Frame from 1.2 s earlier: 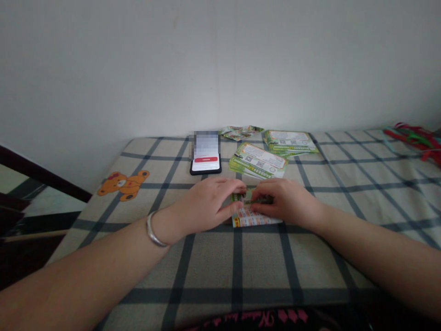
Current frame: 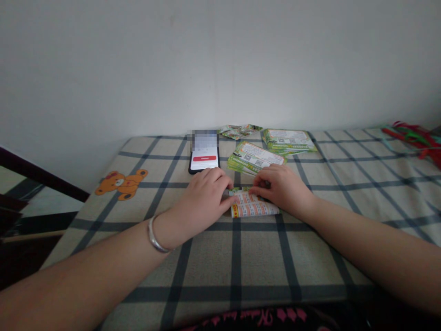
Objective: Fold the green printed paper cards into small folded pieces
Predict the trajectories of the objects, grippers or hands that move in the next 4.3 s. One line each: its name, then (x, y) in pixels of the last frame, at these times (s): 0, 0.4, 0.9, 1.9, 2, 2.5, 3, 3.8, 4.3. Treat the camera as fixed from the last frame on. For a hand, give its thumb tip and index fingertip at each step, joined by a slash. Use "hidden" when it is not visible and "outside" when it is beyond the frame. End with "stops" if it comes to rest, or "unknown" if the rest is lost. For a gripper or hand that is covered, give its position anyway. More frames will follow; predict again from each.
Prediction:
green printed paper card with red text: (254, 202) (253, 202) (253, 203) (245, 198) (244, 198) (244, 194) stops
left hand: (236, 198)/(230, 189) (236, 199)/(229, 189) (236, 197)/(231, 190) (228, 188)/(224, 189) (226, 187)/(222, 188) (224, 184)/(227, 177) (226, 183)/(225, 181) (224, 180)/(223, 181) (225, 183)/(224, 184)
right hand: (251, 190)/(258, 190) (249, 192)/(255, 188) (247, 194)/(253, 187) (252, 193)/(252, 184) (254, 191)/(252, 182) (257, 187)/(257, 181) (257, 185)/(258, 183) stops

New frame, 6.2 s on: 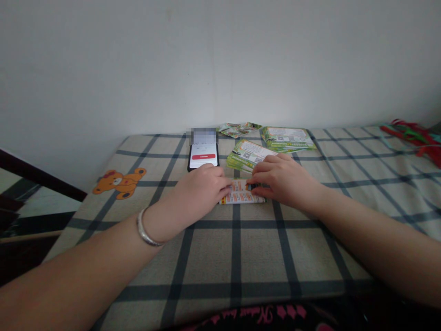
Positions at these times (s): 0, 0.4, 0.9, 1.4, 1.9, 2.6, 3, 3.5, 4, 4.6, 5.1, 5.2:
left hand: (230, 190)/(228, 188) (232, 194)/(232, 197) (229, 198)/(238, 202) (227, 200)/(234, 205) (228, 201)/(239, 208) (232, 205)/(236, 207) (231, 203)/(237, 206) (230, 204)/(235, 208) (228, 205)/(232, 208) (232, 204)/(235, 204) (236, 197)/(243, 196) (236, 197)/(243, 196)
right hand: (253, 190)/(252, 186) (252, 194)/(250, 199) (255, 196)/(247, 203) (255, 204)/(250, 206) (251, 205)/(247, 205) (250, 205)/(243, 208) (253, 205)/(246, 209) (263, 201)/(260, 211) (275, 197)/(269, 211) (270, 199)/(261, 205) (257, 200)/(246, 200) (258, 200)/(246, 200)

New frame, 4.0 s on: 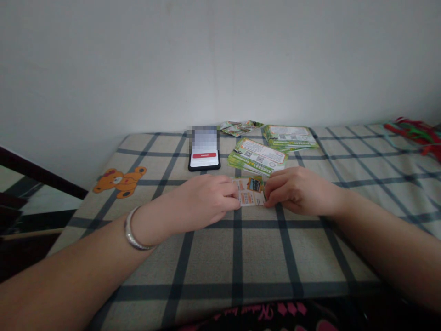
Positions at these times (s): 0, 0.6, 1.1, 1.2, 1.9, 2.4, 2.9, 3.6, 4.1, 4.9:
left hand: (230, 206)/(233, 209) (234, 205)/(236, 204) (238, 197)/(245, 197) (238, 197)/(245, 196) (224, 193)/(233, 199) (213, 188)/(225, 200) (213, 189)/(221, 200) (222, 193)/(234, 200) (214, 192)/(221, 202) (223, 194)/(225, 191)
right hand: (278, 197)/(272, 212) (273, 199)/(264, 205) (260, 201)/(249, 200) (260, 201)/(248, 200) (261, 201)/(249, 202) (262, 202)/(249, 203) (262, 202)/(250, 203) (265, 202)/(253, 205) (278, 200)/(267, 208) (267, 203)/(256, 196)

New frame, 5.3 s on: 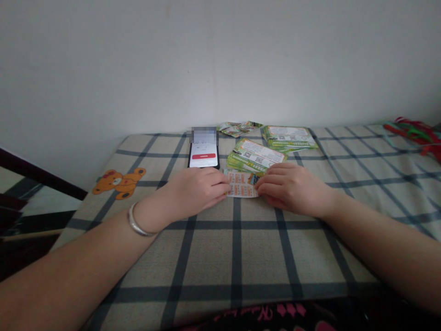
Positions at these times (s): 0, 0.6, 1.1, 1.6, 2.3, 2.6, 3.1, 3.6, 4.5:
green printed paper card with red text: (245, 185) (245, 183) (249, 183) (251, 187) (253, 188) (253, 191) stops
left hand: (226, 194)/(227, 189) (224, 194)/(234, 193) (232, 198)/(244, 196) (229, 204)/(247, 200) (232, 206)/(243, 199) (230, 203)/(241, 196) (230, 201)/(241, 192) (228, 199)/(238, 189) (234, 190)/(241, 188)
right hand: (264, 197)/(259, 196) (264, 190)/(261, 189) (264, 197)/(263, 194) (265, 208)/(258, 200) (269, 203)/(252, 204) (269, 206)/(254, 204) (260, 196)/(255, 194) (252, 188)/(252, 186) (251, 184)/(247, 183)

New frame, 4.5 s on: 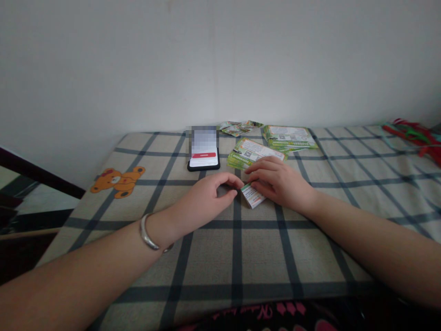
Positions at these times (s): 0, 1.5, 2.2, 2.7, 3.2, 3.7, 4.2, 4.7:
green printed paper card with red text: (254, 193) (245, 185) (244, 188) (243, 188) (243, 190) (243, 193) stops
left hand: (235, 191)/(243, 189) (234, 185)/(236, 180) (232, 183)/(231, 182) (232, 183)/(230, 185) (231, 183)/(231, 186) (228, 187)/(228, 188) (228, 187)/(226, 188) (232, 189)/(231, 190)
right hand: (252, 184)/(248, 183) (252, 184)/(254, 181) (251, 186)/(250, 175) (251, 185)/(254, 181) (251, 185)/(257, 183) (250, 188)/(253, 188) (251, 188)/(252, 186) (249, 191)/(244, 194)

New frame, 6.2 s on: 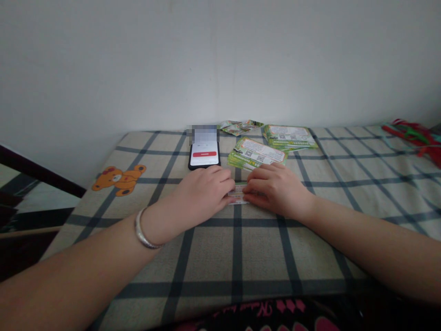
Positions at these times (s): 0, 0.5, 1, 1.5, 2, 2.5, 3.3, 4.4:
left hand: (234, 198)/(227, 194) (234, 200)/(233, 202) (230, 202)/(234, 207) (230, 205)/(228, 209) (225, 206)/(228, 210) (228, 206)/(231, 208) (217, 201)/(227, 212) (233, 202)/(236, 181)
right hand: (244, 197)/(248, 193) (246, 196)/(246, 194) (246, 202)/(238, 203) (245, 204)/(244, 206) (249, 205)/(251, 208) (260, 205)/(261, 210) (267, 202)/(263, 212) (254, 194)/(248, 174)

